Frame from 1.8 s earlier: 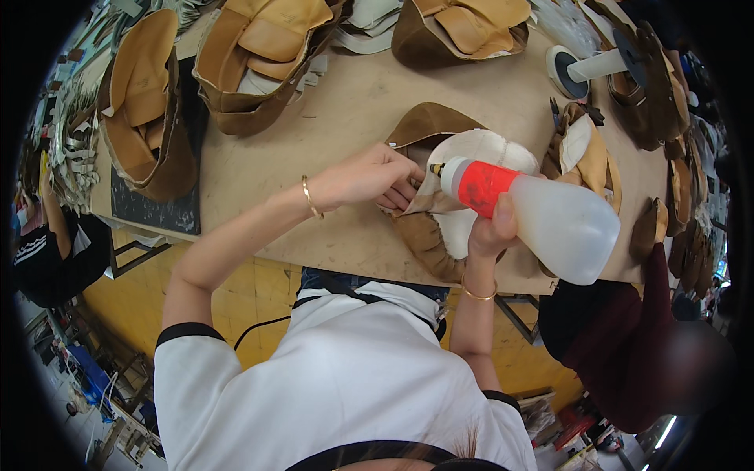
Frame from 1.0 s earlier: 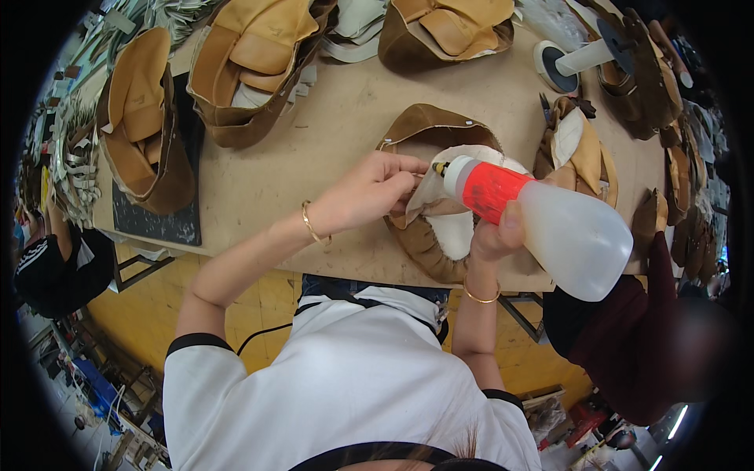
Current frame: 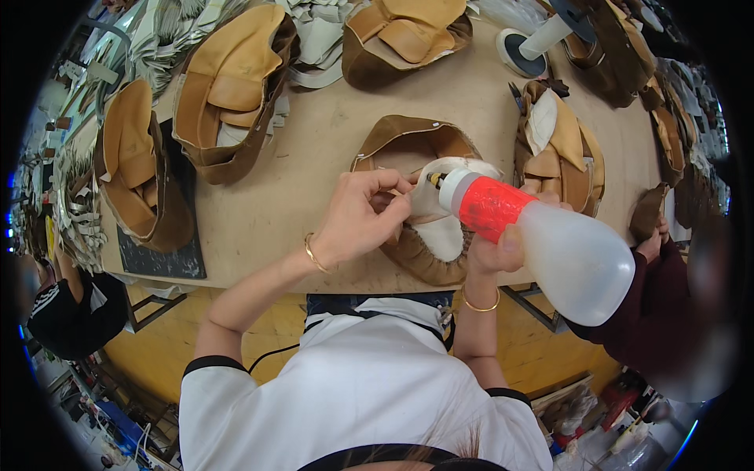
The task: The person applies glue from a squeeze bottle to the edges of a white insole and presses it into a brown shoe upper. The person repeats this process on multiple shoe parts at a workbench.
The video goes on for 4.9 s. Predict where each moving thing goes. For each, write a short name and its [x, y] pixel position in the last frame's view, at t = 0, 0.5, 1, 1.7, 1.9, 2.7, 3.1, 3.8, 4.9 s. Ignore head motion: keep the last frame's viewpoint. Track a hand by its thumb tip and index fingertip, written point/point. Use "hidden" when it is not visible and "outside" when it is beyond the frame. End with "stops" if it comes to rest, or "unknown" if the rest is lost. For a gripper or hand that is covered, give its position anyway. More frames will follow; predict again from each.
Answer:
translucent glue squeeze bottle with red label: [540, 235] [529, 246] [541, 242] [557, 248] [549, 247] [557, 248] [559, 235] [557, 205] [552, 215]
left hand: [407, 194]/[408, 197] [406, 192]/[435, 172] [413, 193]/[439, 170] [425, 200]/[435, 163] [445, 210]/[451, 174] [437, 210]/[453, 181] [426, 193]/[454, 164] [418, 167]/[437, 153] [375, 164]/[404, 114]
right hand: [499, 224]/[547, 197] [489, 235]/[536, 210] [506, 237]/[555, 211] [525, 239]/[565, 213] [511, 234]/[561, 214] [525, 234]/[567, 205] [515, 215]/[559, 187] [526, 183]/[539, 174] [513, 194]/[537, 188]

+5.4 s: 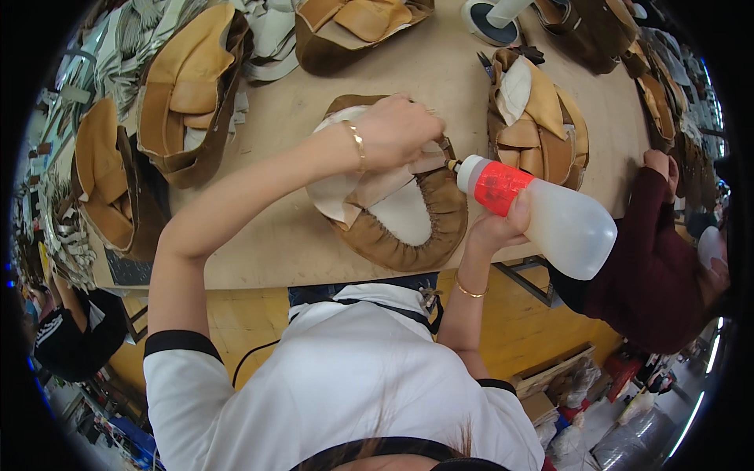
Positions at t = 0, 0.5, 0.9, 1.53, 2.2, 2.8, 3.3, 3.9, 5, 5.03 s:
translucent glue squeeze bottle with red label: [542, 212] [501, 194] [522, 206] [517, 202] [536, 216] [546, 197] [501, 182] [479, 188] [541, 168] [546, 170]
left hand: [414, 150]/[430, 135] [397, 166]/[417, 154] [397, 161]/[416, 144] [393, 164]/[417, 144] [390, 166]/[420, 148] [393, 170]/[419, 148] [429, 172]/[426, 157] [415, 143]/[394, 133] [432, 153]/[416, 149] [431, 155]/[417, 151]
right hand: [517, 190]/[529, 177] [457, 171]/[484, 159] [492, 186]/[511, 172] [473, 179]/[507, 172] [506, 198]/[519, 180] [568, 200]/[550, 186] [522, 175]/[489, 157] [485, 186]/[467, 173] [503, 143]/[535, 138] [511, 145]/[540, 141]

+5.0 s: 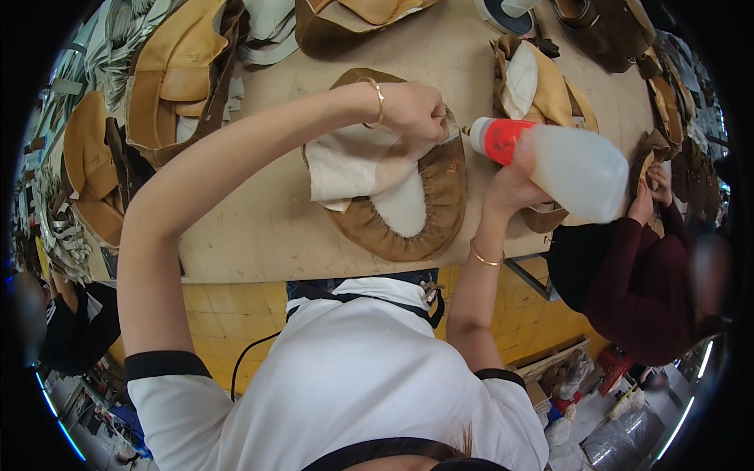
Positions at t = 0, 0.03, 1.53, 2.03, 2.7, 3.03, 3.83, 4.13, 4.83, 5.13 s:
translucent glue squeeze bottle with red label: [551, 162] [556, 164] [541, 172] [515, 164] [491, 194] [472, 205] [444, 186] [420, 187] [403, 169] [416, 159]
brown moccasin shoe upper with white lining: [391, 170] [391, 169] [370, 135] [368, 132] [366, 130] [366, 129] [349, 140] stops
left hand: [437, 140]/[420, 135] [437, 142]/[421, 136] [388, 198]/[406, 167] [389, 197]/[409, 166] [389, 195]/[411, 168] [394, 198]/[412, 170] [333, 231]/[309, 209] [329, 234]/[309, 208] [329, 244]/[317, 209] [311, 213]/[301, 219]
right hand: [513, 133]/[546, 131] [521, 136]/[551, 134] [500, 151]/[542, 143] [463, 149]/[504, 137] [437, 190]/[474, 171] [418, 209]/[455, 187] [390, 202]/[421, 174] [371, 203]/[396, 179] [356, 178]/[372, 165] [374, 164]/[392, 149]

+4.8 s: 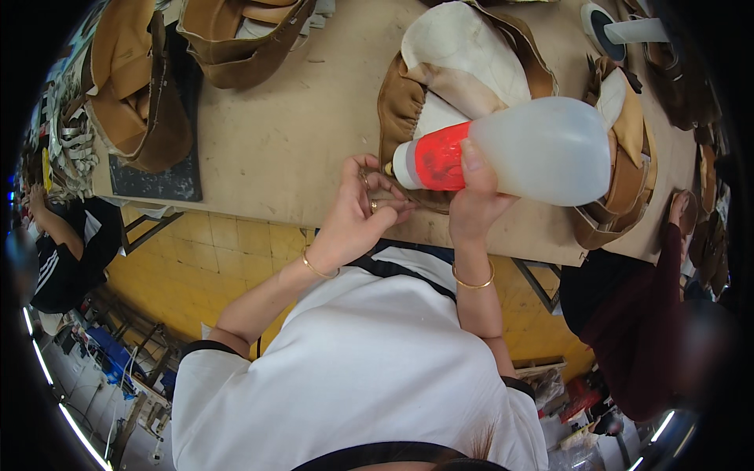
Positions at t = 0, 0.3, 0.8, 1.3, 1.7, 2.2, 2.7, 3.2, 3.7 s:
translucent glue squeeze bottle with red label: [509, 153] [523, 147] [496, 152] [509, 156] [515, 148] [527, 146] [523, 149] [534, 136] [603, 196]
brown moccasin shoe upper with white lining: [462, 100] [462, 100] [462, 100] [462, 100] [462, 100] [462, 100] [462, 100] [462, 100] [475, 135]
left hand: [389, 207]/[383, 166] [380, 168]/[364, 172] [372, 168]/[373, 173] [376, 178]/[376, 185] [387, 189]/[384, 193] [407, 233]/[399, 226] [392, 148]/[384, 143] [398, 171]/[390, 167] [409, 75]/[398, 60]
right hand: [457, 145]/[475, 137] [479, 137]/[498, 128] [449, 148]/[468, 140] [460, 147]/[479, 135] [468, 131]/[489, 119] [482, 128]/[502, 115] [472, 130]/[490, 118] [483, 107]/[505, 97] [628, 203]/[599, 167]

